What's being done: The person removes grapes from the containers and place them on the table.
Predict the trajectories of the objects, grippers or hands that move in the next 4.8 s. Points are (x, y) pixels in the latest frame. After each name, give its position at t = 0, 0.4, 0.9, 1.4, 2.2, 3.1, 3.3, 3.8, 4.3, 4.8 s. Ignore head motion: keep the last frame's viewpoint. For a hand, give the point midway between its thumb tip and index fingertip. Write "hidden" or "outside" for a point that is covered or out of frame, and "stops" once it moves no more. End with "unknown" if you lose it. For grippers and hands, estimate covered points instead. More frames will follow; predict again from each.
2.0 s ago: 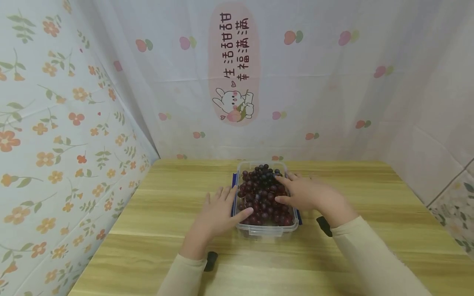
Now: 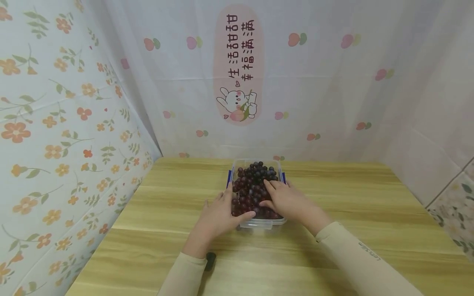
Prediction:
compact red grape bunch: (271, 201) (271, 201) (274, 199) (273, 195) (270, 184) (289, 155) (295, 153) (305, 159) (302, 170) (302, 170)
right hand: (266, 193) (267, 195) (268, 199) (268, 192) (270, 178) (293, 141) (300, 140) (310, 151) (307, 166) (308, 172)

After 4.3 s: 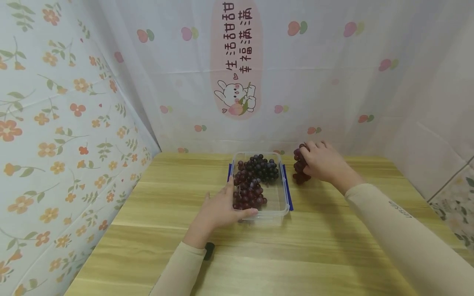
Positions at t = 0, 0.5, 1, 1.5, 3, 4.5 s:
compact red grape bunch: (302, 164) (303, 164) (296, 166) (304, 172) (309, 175) (317, 182)
right hand: (308, 160) (309, 166) (302, 174) (309, 170) (303, 172) (248, 197)

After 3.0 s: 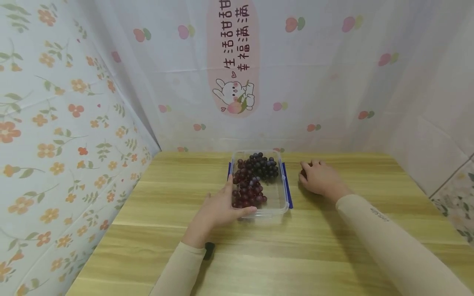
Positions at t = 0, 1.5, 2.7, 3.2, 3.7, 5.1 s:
compact red grape bunch: (308, 173) (315, 180) stops
loose red grape bunch: (249, 193) (246, 195) (246, 197) (246, 195) (244, 195) (261, 180)
right hand: (303, 169) (247, 195) (248, 203) (247, 201) (248, 201) (259, 168)

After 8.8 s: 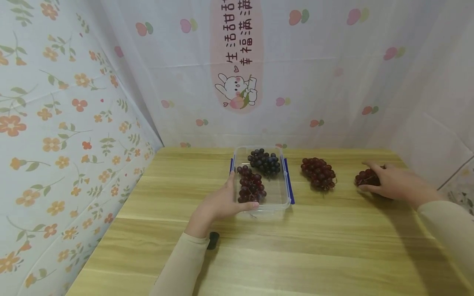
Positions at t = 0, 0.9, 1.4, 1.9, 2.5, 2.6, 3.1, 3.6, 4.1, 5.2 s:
right hand: (367, 176) (379, 171) unknown

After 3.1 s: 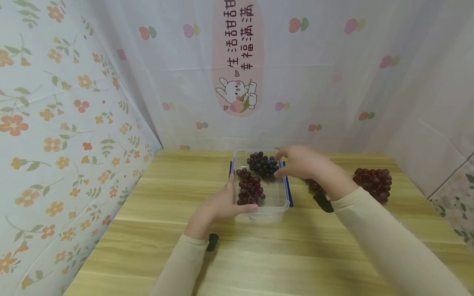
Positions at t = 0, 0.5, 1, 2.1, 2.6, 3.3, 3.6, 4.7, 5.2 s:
purple-red grape bunch: (250, 187) (250, 187) (249, 188) (247, 190) (251, 189) (255, 186) (255, 180) (297, 196) (335, 217)
right hand: (278, 168) (254, 179) (250, 188) (245, 201) (251, 203) (253, 194) (251, 185) (294, 205) (332, 222)

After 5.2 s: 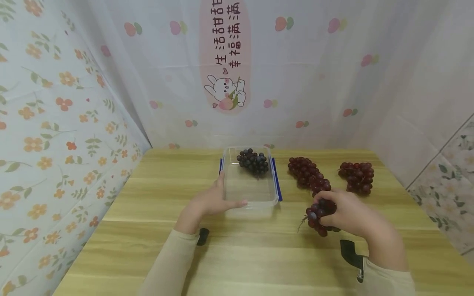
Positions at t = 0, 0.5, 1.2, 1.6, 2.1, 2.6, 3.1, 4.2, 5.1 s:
purple-red grape bunch: (321, 209) (317, 216) (312, 220) (310, 221) (312, 223) (314, 226) stops
right hand: (318, 214) (316, 221) (308, 215) (306, 221) (304, 221) (308, 221) (309, 223) (279, 185) (249, 157)

